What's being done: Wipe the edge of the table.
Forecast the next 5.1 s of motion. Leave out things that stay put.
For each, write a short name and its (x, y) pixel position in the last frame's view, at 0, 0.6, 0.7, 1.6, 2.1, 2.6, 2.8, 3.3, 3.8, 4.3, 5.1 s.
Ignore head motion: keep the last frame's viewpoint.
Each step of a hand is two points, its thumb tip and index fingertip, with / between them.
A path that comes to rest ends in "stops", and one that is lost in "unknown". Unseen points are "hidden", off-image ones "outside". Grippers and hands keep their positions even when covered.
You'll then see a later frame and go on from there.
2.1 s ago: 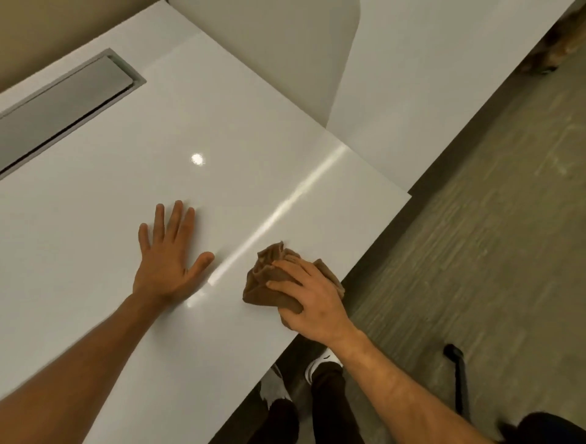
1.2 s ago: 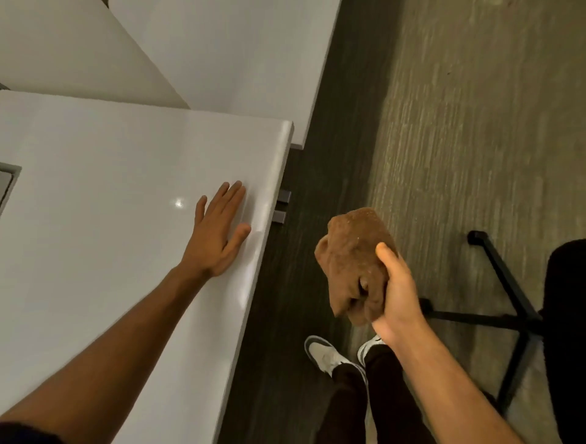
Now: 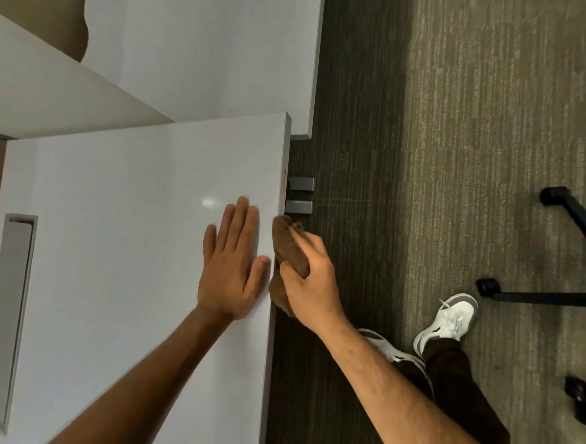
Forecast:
brown cloth: (287, 256) (289, 220) (290, 209) (290, 157) (280, 320) (287, 240) (293, 145) (288, 216) (292, 315) (295, 196) (228, 98)
left hand: (263, 251)/(249, 207) (264, 251)/(248, 208) (264, 251)/(248, 208) (265, 251)/(250, 207) (263, 249)/(249, 206) (264, 250)/(249, 208) (263, 249)/(249, 208) (264, 250)/(250, 209) (264, 250)/(250, 208) (263, 250)/(252, 207) (263, 241)/(236, 206)
right hand: (281, 265)/(287, 227) (283, 221)/(290, 188) (285, 211)/(291, 177) (281, 160)/(293, 126) (268, 337)/(272, 290) (280, 237)/(287, 203) (289, 147)/(296, 123) (280, 222)/(285, 189) (285, 309)/(282, 275) (297, 169)/(282, 151) (224, 80)/(204, 78)

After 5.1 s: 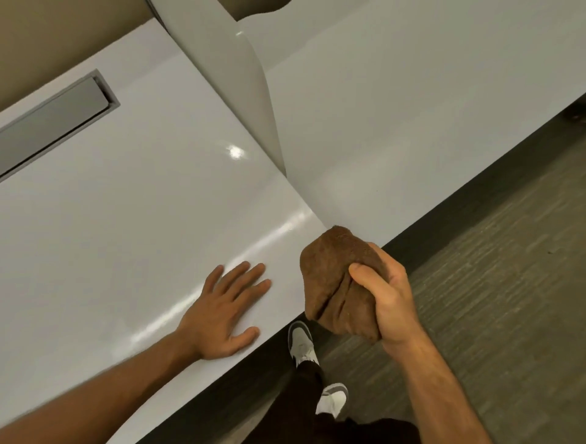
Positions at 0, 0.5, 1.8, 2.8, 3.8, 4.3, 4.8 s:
brown cloth: (339, 282) (383, 247) (309, 198) (377, 272) (308, 201) (342, 236) (343, 282)
left hand: (259, 324)/(266, 277) (301, 233)/(279, 206) (302, 222)/(278, 195) stops
right hand: (348, 264)/(339, 255) (384, 227)/(378, 215) (304, 197)/(293, 180) (369, 275)/(357, 256) (307, 204)/(292, 194) (342, 253)/(336, 226) (325, 290)/(363, 273)

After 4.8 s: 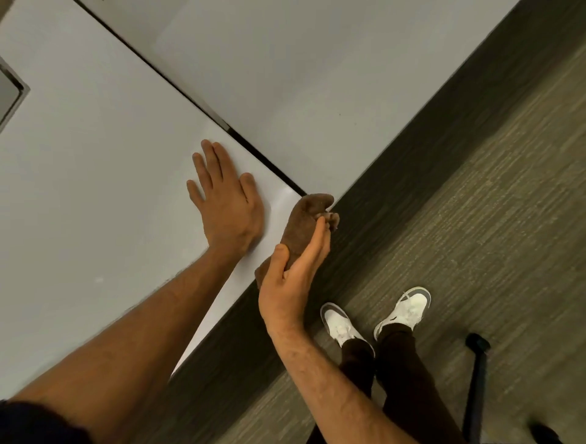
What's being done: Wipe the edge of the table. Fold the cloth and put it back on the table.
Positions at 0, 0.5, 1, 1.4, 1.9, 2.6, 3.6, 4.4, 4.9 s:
brown cloth: (298, 231) (257, 319) (152, 435) outside outside hidden outside outside hidden
left hand: (241, 175)/(211, 147) (239, 183)/(210, 155) (126, 318)/(138, 270) (9, 433)/outside outside unknown
right hand: (278, 244)/(320, 216) (259, 320)/(260, 283) (176, 413)/(81, 414) outside unknown

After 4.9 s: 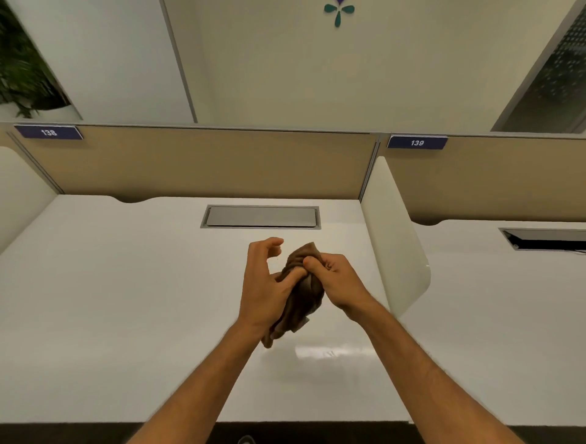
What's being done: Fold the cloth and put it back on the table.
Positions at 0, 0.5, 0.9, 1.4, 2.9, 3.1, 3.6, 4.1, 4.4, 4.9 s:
brown cloth: (299, 293) (305, 284) (297, 260) (302, 263) (316, 295) (309, 303) (301, 290) (298, 287) (297, 284) (300, 303)
left hand: (297, 265)/(287, 246) (235, 265)/(244, 260) (165, 249)/(173, 242) (173, 249)/(190, 246) (307, 267)/(314, 259) (294, 258)/(304, 252) (293, 275)/(288, 244) (268, 286)/(267, 258) (269, 279)/(253, 257) (270, 287)/(276, 260)
right hand: (307, 251)/(295, 260) (352, 219)/(342, 227) (409, 208)/(400, 209) (423, 218)/(414, 214) (357, 228)/(362, 218) (344, 284)/(328, 302) (318, 280)/(306, 283) (328, 273)/(335, 259) (335, 269)/(338, 243) (329, 278)/(327, 274)

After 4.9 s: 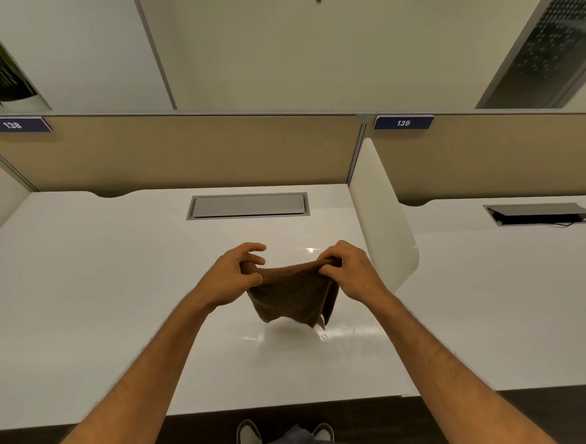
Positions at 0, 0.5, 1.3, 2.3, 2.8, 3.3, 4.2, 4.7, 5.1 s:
brown cloth: (291, 291) (304, 279) (313, 280) (295, 284) (313, 281) (297, 281) (284, 283) (308, 272) (330, 252)
left hand: (260, 277)/(265, 249) (265, 249)/(272, 252) (295, 273)/(297, 266) (266, 293)/(250, 258) (272, 269)/(269, 276) (276, 260)/(286, 269) (262, 304)/(263, 271) (282, 290)/(289, 271) (317, 255)/(316, 251)
right hand: (320, 264)/(318, 261) (338, 237)/(333, 236) (347, 225)/(328, 231) (325, 283)/(318, 253) (337, 257)/(339, 261) (301, 271)/(302, 268) (310, 271)/(298, 276) (329, 265)/(327, 259) (351, 248)/(352, 235)

